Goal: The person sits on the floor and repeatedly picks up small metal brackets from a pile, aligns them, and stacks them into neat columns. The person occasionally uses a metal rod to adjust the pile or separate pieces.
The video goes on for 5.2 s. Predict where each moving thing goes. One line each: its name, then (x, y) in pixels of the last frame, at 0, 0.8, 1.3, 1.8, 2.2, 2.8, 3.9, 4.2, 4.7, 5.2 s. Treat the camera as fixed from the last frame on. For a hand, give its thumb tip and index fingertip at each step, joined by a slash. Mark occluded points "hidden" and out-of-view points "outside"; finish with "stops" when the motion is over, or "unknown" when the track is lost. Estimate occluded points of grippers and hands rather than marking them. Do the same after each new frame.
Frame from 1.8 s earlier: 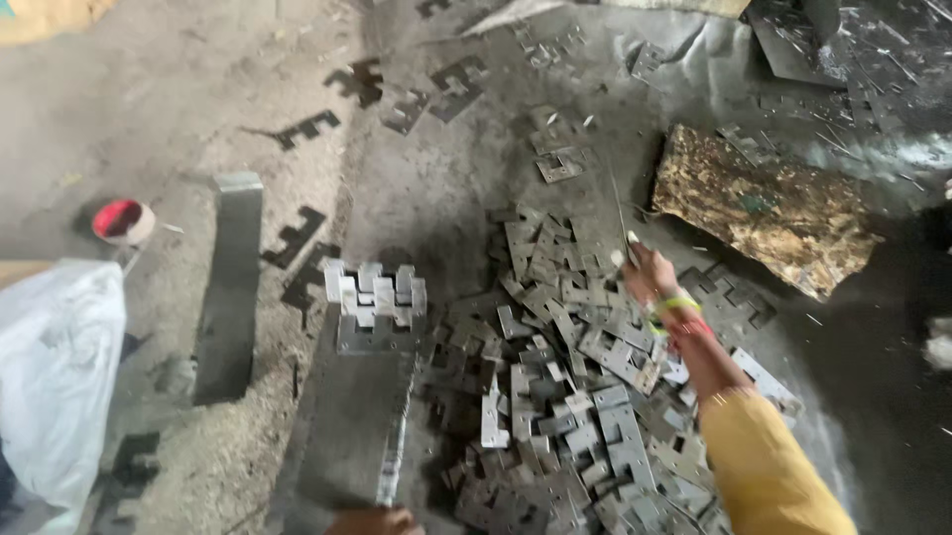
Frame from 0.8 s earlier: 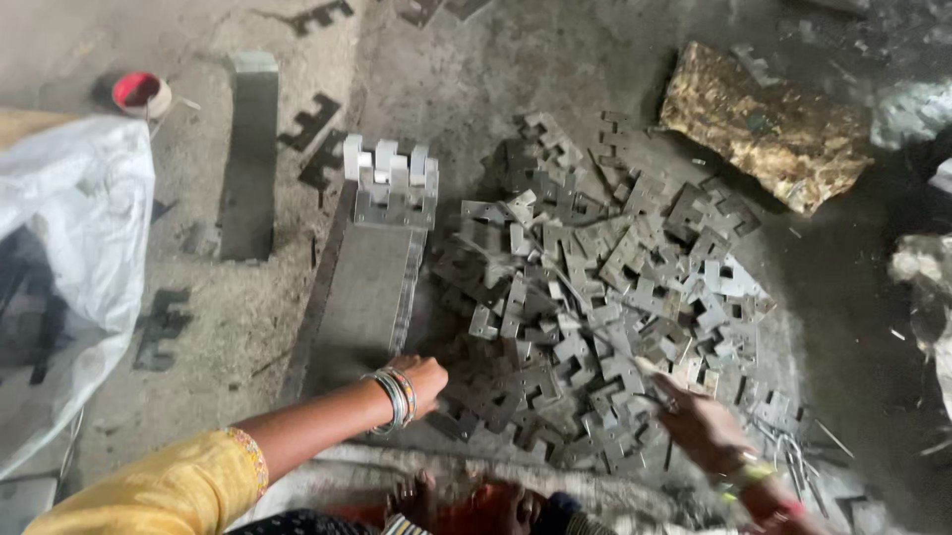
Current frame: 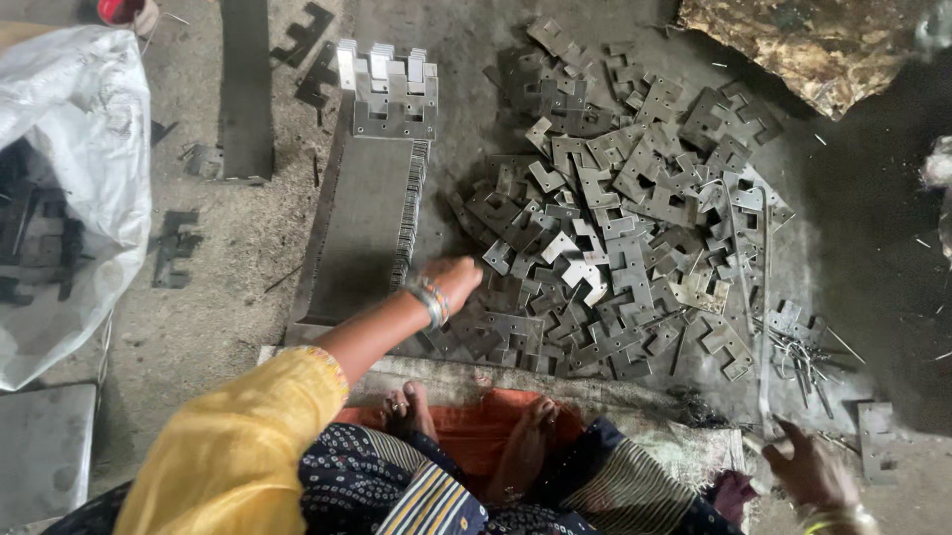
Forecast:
stack of E-shaped metal brackets: hidden (449, 228) (472, 278) (479, 277) (516, 277) (530, 273) (530, 271) (535, 269) (548, 278) (555, 289)
left hand: (465, 282)/(465, 283) (459, 209)/(459, 213) (431, 235)/(482, 239) (446, 234)/(505, 245) (505, 242)/(535, 249) (544, 249)/(548, 252) (527, 258)/(539, 257) (513, 226)/(545, 248) (535, 230)/(557, 244) (551, 253)/(562, 263)
right hand: (763, 436)/(780, 406) (494, 330)/(514, 290) (529, 313)/(546, 303) (584, 287)/(580, 263) (663, 266)/(675, 253) (603, 281)/(605, 240) (619, 277)/(616, 259) (614, 260)/(651, 231) (636, 263)/(625, 239) (685, 321)/(681, 319)

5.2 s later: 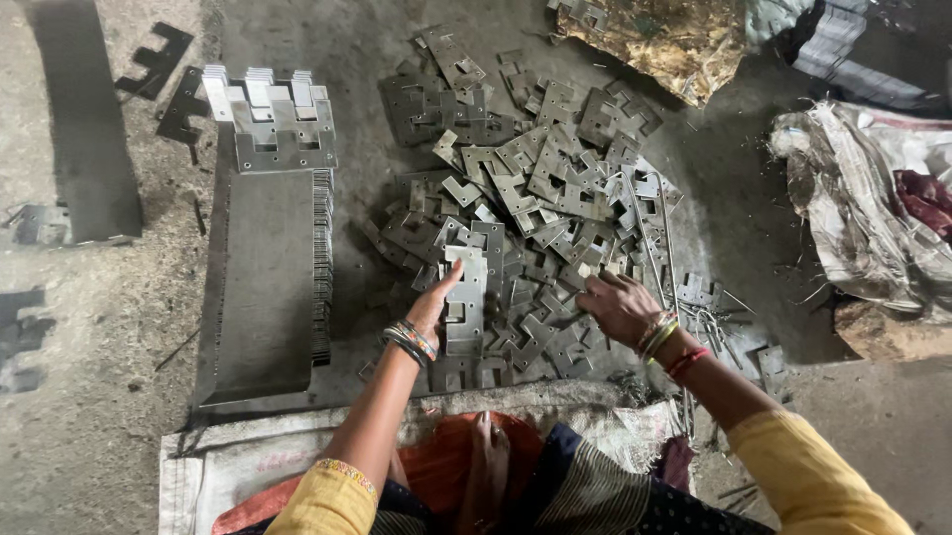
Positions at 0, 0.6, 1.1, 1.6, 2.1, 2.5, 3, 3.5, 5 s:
stack of E-shaped metal brackets: (464, 300) (476, 307) (476, 305) (481, 319) (494, 343) (484, 321) (460, 284) (479, 286) (446, 255)
left hand: (456, 265)/(466, 270) (473, 280)/(480, 276) (484, 291)/(475, 289) (484, 286)/(480, 285) (512, 318)/(483, 307) (477, 284)/(493, 282) (463, 267)/(477, 269) (462, 252)/(476, 249) (436, 221)/(458, 229)
right hand: (586, 310)/(582, 309) (542, 325)/(544, 320) (545, 310)/(532, 293) (570, 300)/(565, 281) (574, 332)/(566, 326) (579, 250)/(579, 229) (589, 251)/(584, 231) (547, 177)/(571, 160) (553, 167)/(539, 142)

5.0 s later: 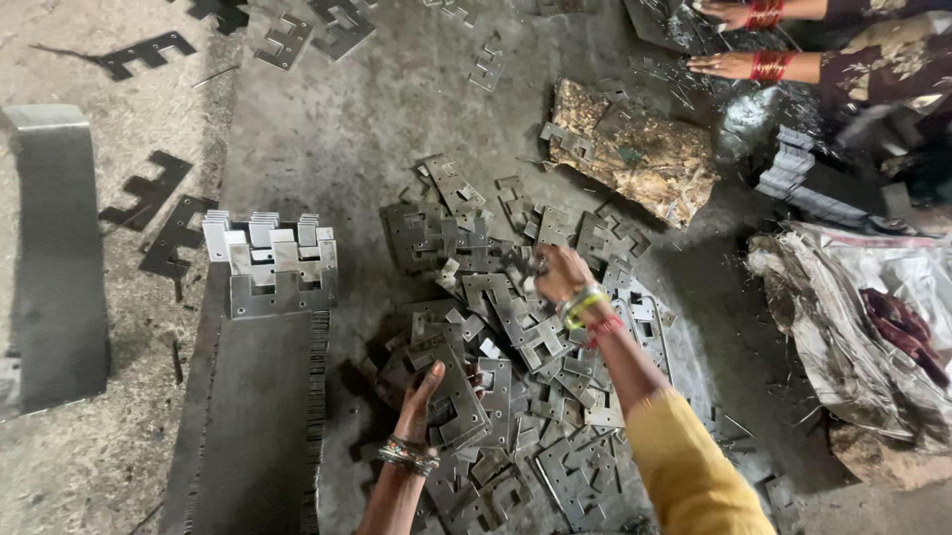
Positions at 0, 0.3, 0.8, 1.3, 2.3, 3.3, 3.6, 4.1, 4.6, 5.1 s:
stack of E-shaped metal brackets: (448, 398) (446, 397) (442, 390) (432, 391) (434, 381) (439, 396) (443, 404) stops
E-shaped metal bracket: hidden hidden hidden hidden hidden (553, 343) (552, 358) (534, 344) (450, 402) hidden
left hand: (439, 365)/(458, 362) (435, 373)/(440, 360) (432, 367)/(430, 364) (402, 358)/(441, 356) (394, 361)/(404, 348) (416, 373)/(444, 370) (432, 383)/(447, 377) (442, 391)/(463, 379) (422, 376)/(452, 374) (432, 386)/(451, 384)
right hand: (552, 287)/(534, 259) (556, 288)/(531, 259) (578, 307)/(560, 286) (515, 288)/(504, 255) (514, 352)/(492, 327) (573, 342)/(545, 319) (584, 337)/(551, 333) (565, 352)/(563, 330) (555, 394)/(563, 369) (554, 298)/(517, 281)

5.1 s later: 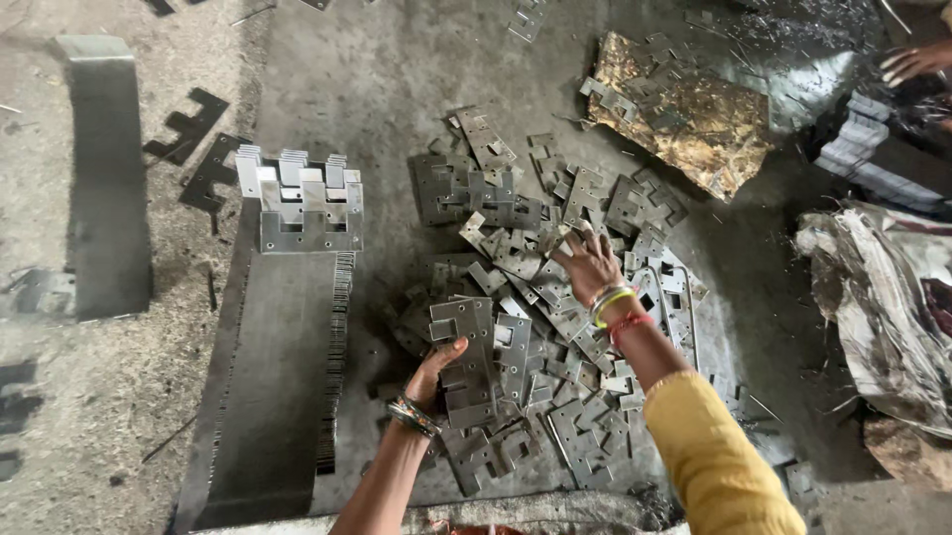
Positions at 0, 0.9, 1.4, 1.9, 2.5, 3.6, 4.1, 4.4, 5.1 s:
stack of E-shaped metal brackets: (467, 361) (438, 359) (445, 351) (442, 349) (437, 371) (439, 368) (414, 382) (331, 330) (272, 367)
left hand: (458, 341)/(475, 343) (414, 334)/(442, 336) (410, 341)/(434, 331) (423, 334)/(448, 339) (426, 333)/(455, 335) (421, 343)/(439, 346) (422, 351)/(427, 349) (337, 367)/(305, 331) (286, 401)/(281, 312)
right hand: (586, 270)/(550, 250) (529, 272)/(532, 252) (512, 319)/(501, 293) (554, 315)/(553, 296) (567, 286)/(584, 266) (563, 340)/(570, 311) (461, 342)/(474, 295) (374, 350)/(420, 271) (303, 392)/(328, 298)

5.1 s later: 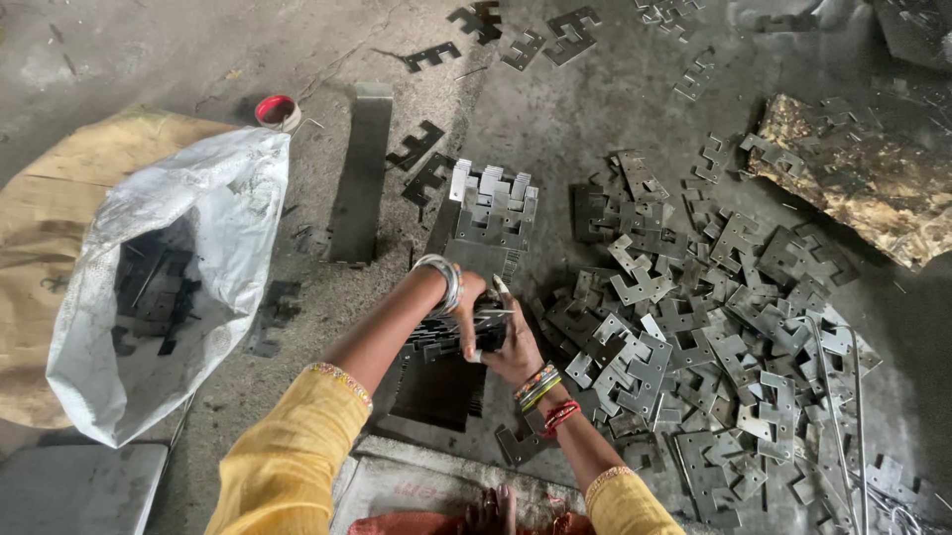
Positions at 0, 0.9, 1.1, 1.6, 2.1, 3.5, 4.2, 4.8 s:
stack of E-shaped metal brackets: (458, 327) (460, 315) (463, 312) (459, 312) (461, 314) (502, 208) stops
small stack of E-shaped metal brackets: hidden hidden hidden hidden hidden hidden (618, 325) (601, 313)
E-shaped metal bracket: hidden hidden hidden hidden hidden hidden (680, 372) (639, 347)
left hand: (464, 352)/(468, 296) (438, 350)/(431, 284) (440, 342)/(435, 289) (442, 344)/(429, 274) (402, 274)/(430, 263) (493, 353)/(469, 288) (624, 347)/(626, 331) (570, 309)/(566, 309)
right hand: (475, 354)/(504, 284) (475, 342)/(502, 270) (501, 325)/(507, 283) (474, 350)/(512, 267) (464, 350)/(502, 268) (661, 314)/(673, 292) (678, 359)/(701, 353) (661, 353)/(662, 338)

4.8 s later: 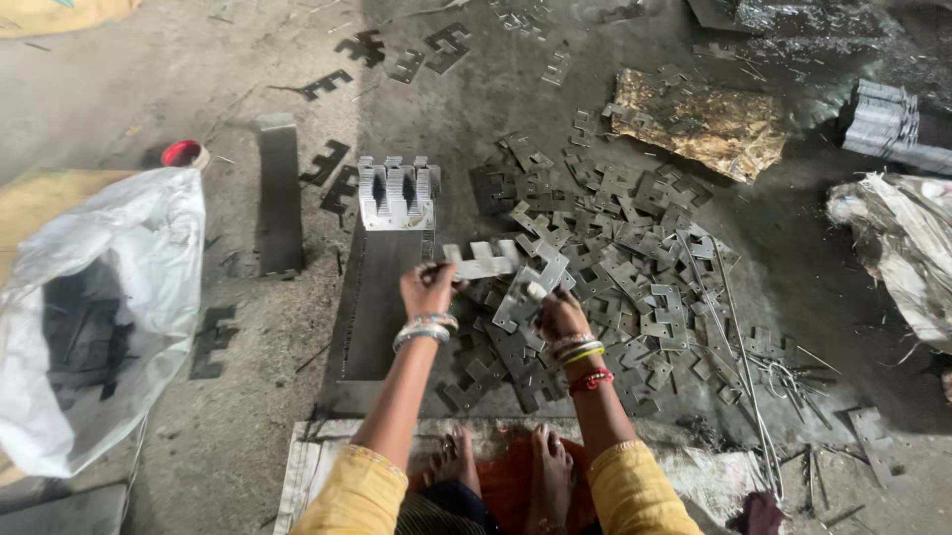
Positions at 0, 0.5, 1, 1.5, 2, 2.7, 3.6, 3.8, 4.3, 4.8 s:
small stack of E-shaped metal brackets: (480, 262) (472, 323) (453, 297) (454, 305) (457, 299) (464, 307) (460, 305) (468, 308) (455, 300) (447, 304)
E-shaped metal bracket: (530, 294) (526, 249) (453, 297) hidden hidden hidden hidden hidden hidden hidden
E-shaped metal bracket: hidden hidden hidden (555, 257) (600, 267) (464, 307) hidden hidden hidden hidden
left hand: (454, 263)/(452, 265) (472, 292)/(466, 288) (445, 277)/(439, 277) (442, 287)/(446, 285) (451, 283)/(454, 283) (449, 275)/(456, 290) (444, 276)/(462, 286) (441, 271)/(468, 283) (419, 274)/(460, 279) (405, 267)/(453, 276)
right hand: (547, 294)/(547, 282) (536, 262)/(542, 234) (516, 291)/(492, 280) (575, 262)/(573, 238) (612, 255)/(619, 248) (549, 299)/(536, 273) (555, 285)/(536, 275) (528, 307)/(526, 287) (495, 283)/(501, 272) (522, 319)/(500, 310)

